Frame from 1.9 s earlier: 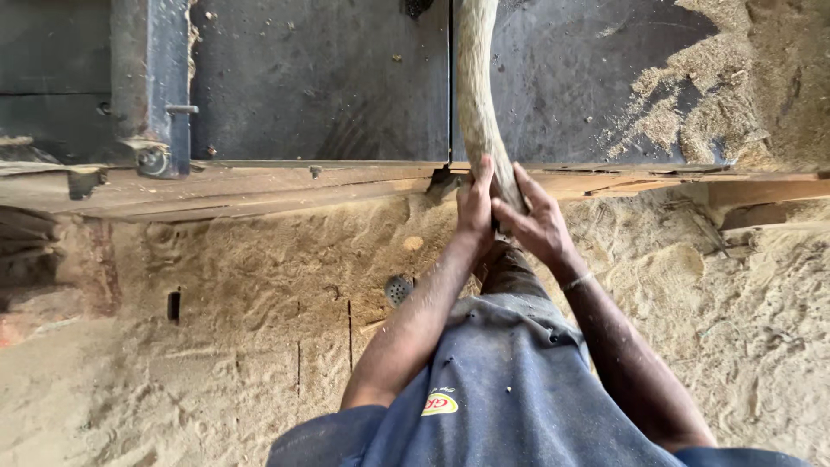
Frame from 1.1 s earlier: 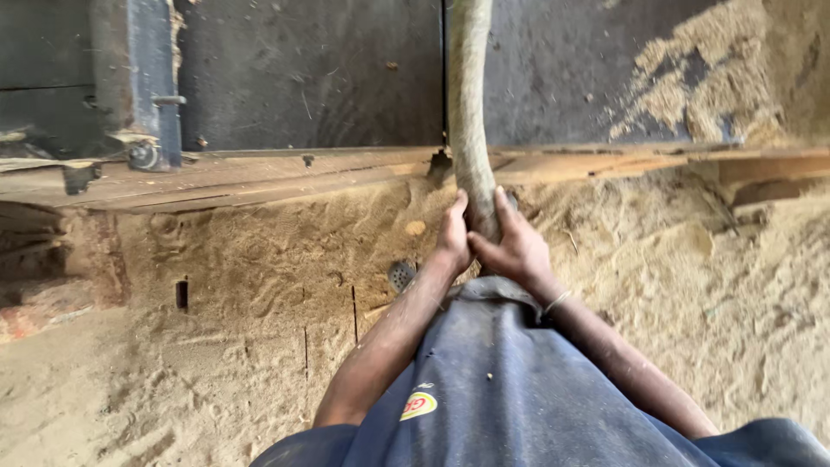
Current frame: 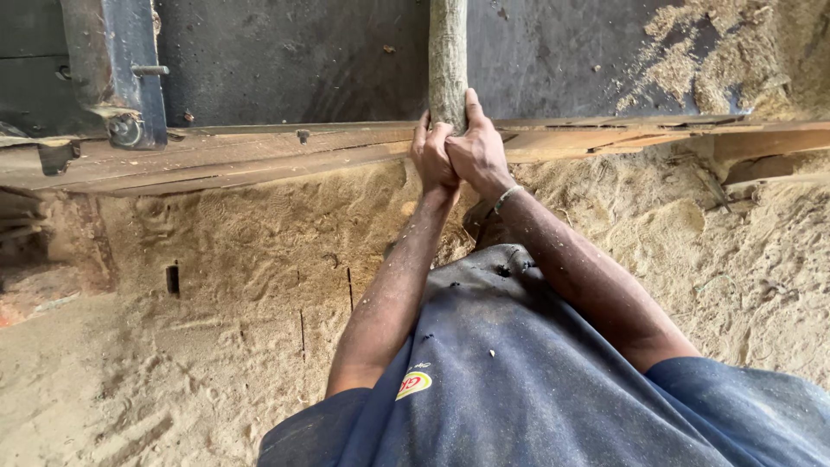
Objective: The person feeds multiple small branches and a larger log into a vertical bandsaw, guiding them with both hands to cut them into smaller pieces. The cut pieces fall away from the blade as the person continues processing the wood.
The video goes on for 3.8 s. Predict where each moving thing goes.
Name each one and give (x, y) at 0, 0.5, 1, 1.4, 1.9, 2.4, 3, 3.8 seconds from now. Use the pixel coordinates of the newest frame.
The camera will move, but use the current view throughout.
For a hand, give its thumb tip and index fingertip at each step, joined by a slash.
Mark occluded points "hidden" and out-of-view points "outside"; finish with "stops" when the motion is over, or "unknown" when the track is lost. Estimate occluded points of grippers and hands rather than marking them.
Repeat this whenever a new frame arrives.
thick curved pale branch: (447, 65) (457, 39) (459, 14) outside outside outside hidden hidden
short straight pale branch: hidden hidden hidden hidden hidden hidden outside (485, 115)
long crooked knobby branch: hidden hidden hidden hidden hidden outside (789, 111) (724, 183)
left hand: (445, 127)/(440, 106) (449, 60)/(452, 65) (451, 44)/(467, 46) (450, 2)/(435, 17) (454, 24)/(427, 39) (460, 51)/(436, 38) (460, 70)/(439, 52) (466, 205)/(493, 206)
right hand: (453, 122)/(466, 86) (454, 71)/(478, 47) (453, 43)/(461, 54) (449, 2)/(463, 11) (580, 127)/(600, 109) outside outside (469, 186)/(488, 168)

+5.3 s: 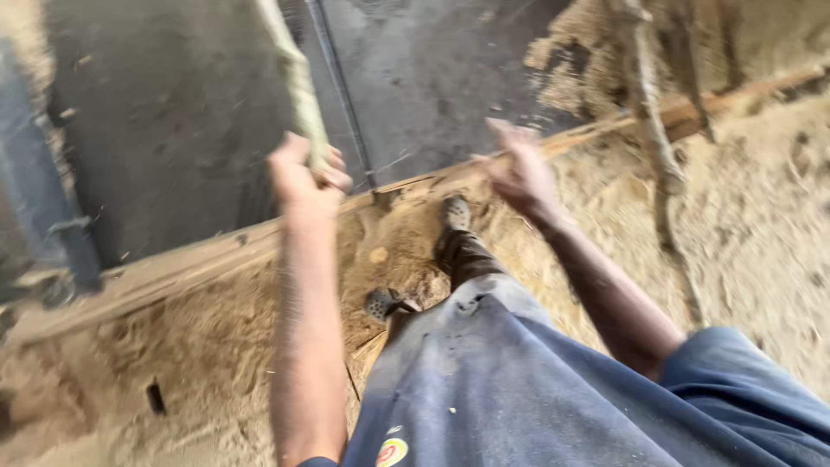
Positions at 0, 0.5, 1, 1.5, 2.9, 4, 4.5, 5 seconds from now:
short straight pale branch: (296, 80) (268, 33) hidden hidden hidden hidden hidden hidden
long crooked knobby branch: (659, 149) (627, 167) (471, 169) (365, 254) (338, 194) (387, 132) (385, 69) (421, 67)
left hand: (291, 127)/(315, 133) (459, 243)/(460, 245) (495, 251)/(493, 258) (380, 382)/(384, 403) (369, 261)/(384, 278) (435, 194)/(433, 203) (408, 94)/(426, 105) (440, 111)/(448, 123)
right hand: (487, 155)/(502, 132) (619, 190)/(621, 169) (450, 158)/(470, 145) (349, 246)/(362, 240) (295, 134)/(305, 149) (437, 224)/(435, 245) (423, 108)/(422, 137) (554, 158)/(552, 160)

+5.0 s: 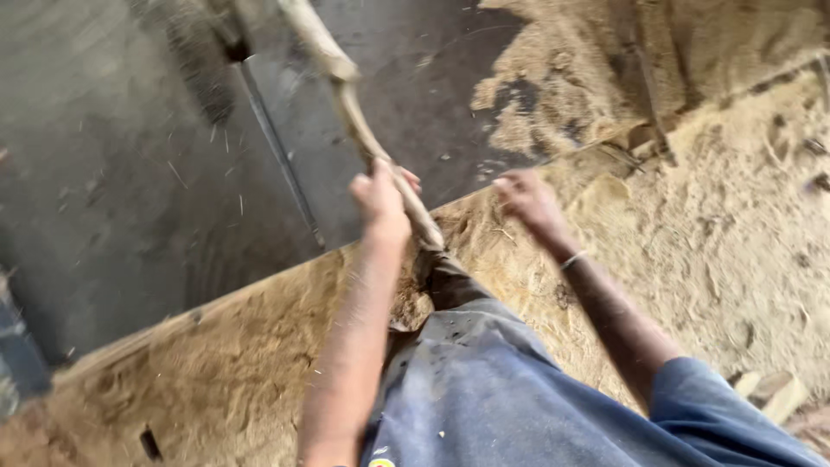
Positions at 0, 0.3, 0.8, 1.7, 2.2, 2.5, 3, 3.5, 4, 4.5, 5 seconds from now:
long crooked knobby branch: (353, 114) (370, 13) hidden hidden hidden hidden hidden hidden hidden hidden hidden
thin pinkish stick: (646, 84) (646, 84) (501, 126) (293, 279) (260, 257) (242, 202) (189, 262) (99, 158) hidden hidden hidden
left hand: (380, 156)/(391, 167) (385, 140)/(392, 143) (458, 267)/(455, 264) (328, 416)/(328, 389) (317, 364)/(322, 351) (297, 282)/(313, 281) (228, 324)/(251, 322) (334, 316)/(345, 332) (441, 302)/(435, 296) (466, 302)/(459, 295) (494, 299)/(482, 295)
right hand: (507, 184)/(505, 184) (628, 144)/(665, 117) (510, 223)/(504, 245) (316, 399)/(317, 381) (290, 355)/(302, 364) (260, 276)/(269, 287) (322, 319)/(324, 320) (521, 353)/(516, 343) (589, 249)/(586, 247) unknown

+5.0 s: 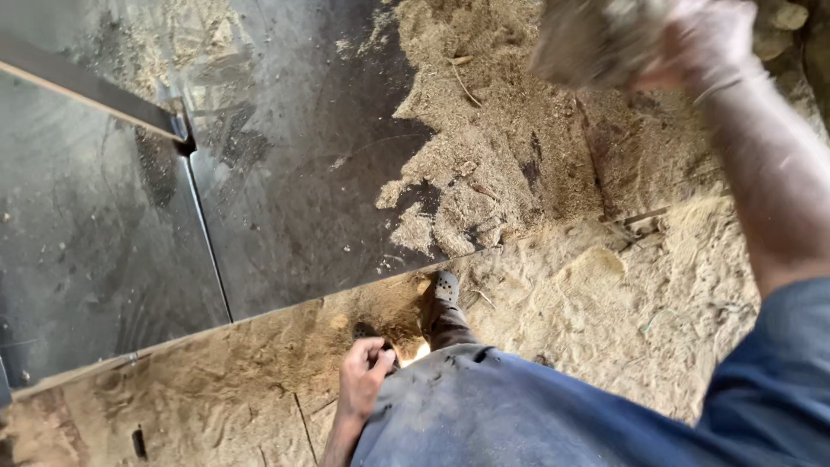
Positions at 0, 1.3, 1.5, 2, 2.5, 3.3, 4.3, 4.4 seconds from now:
large log with forked end: hidden (475, 98) (479, 103) (430, 108) (347, 236) (373, 272) (432, 235) (429, 232)
left hand: (390, 355)/(386, 347) (525, 174)/(430, 135) (521, 178)/(426, 145) (420, 177)/(415, 146) (348, 378)/(293, 320) (316, 330)/(335, 340) (409, 353)/(430, 344) (410, 365)/(423, 347)

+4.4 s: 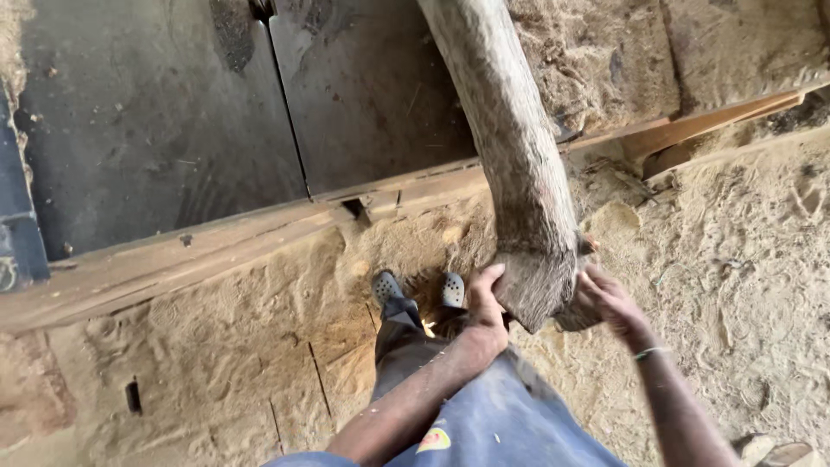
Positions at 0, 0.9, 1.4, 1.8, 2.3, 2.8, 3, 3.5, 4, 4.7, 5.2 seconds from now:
large log with forked end: (516, 149) (540, 160) (410, 193) (434, 210) (451, 208) (411, 236) (407, 243) (404, 248) (389, 246) (383, 245) (351, 229)
left hand: (498, 270)/(501, 263) (538, 265)/(522, 281) (358, 301)/(373, 294) (427, 322)/(413, 311) (507, 344)/(467, 337) (406, 366)/(375, 391) (378, 383)/(357, 373) (367, 371)/(339, 352) (339, 381)/(328, 366) (337, 372)/(324, 356) (304, 346)/(286, 353)
right hand: (580, 281)/(580, 265) (610, 265)/(600, 252) (501, 313)/(488, 302) (496, 318)/(484, 306) (523, 305)/(512, 291) (448, 353)/(433, 344) (425, 362)/(409, 354) (407, 340)/(392, 334) (375, 379)/(360, 373) (378, 349)/(350, 355) (377, 310)/(335, 320)

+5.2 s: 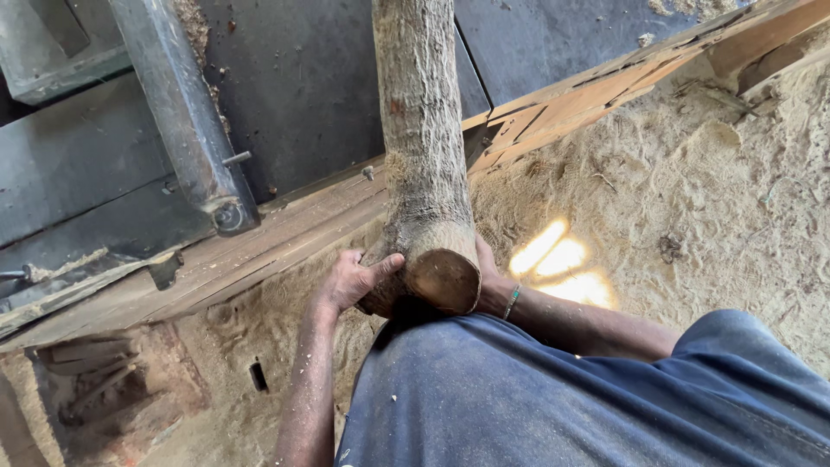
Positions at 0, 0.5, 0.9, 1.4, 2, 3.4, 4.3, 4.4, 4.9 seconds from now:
large log with forked end: (424, 149) (398, 133) (372, 120) (353, 126) (417, 138) (399, 150) (373, 131) (372, 129) (365, 109)
left hand: (396, 259)/(377, 276) (370, 236)/(353, 251) (336, 210)/(339, 225) (344, 249)/(345, 216) (438, 278)/(416, 230) (410, 274)/(390, 248) (388, 241)/(364, 218) (386, 236)/(361, 214) (353, 204)/(341, 192)
right hand: (456, 232)/(415, 249) (442, 200)/(401, 212) (417, 175)/(379, 188) (437, 186)/(401, 205) (531, 211)/(506, 214) (463, 135)/(454, 113) (459, 181)/(439, 139) (457, 173)/(440, 134) (449, 139)/(429, 103)

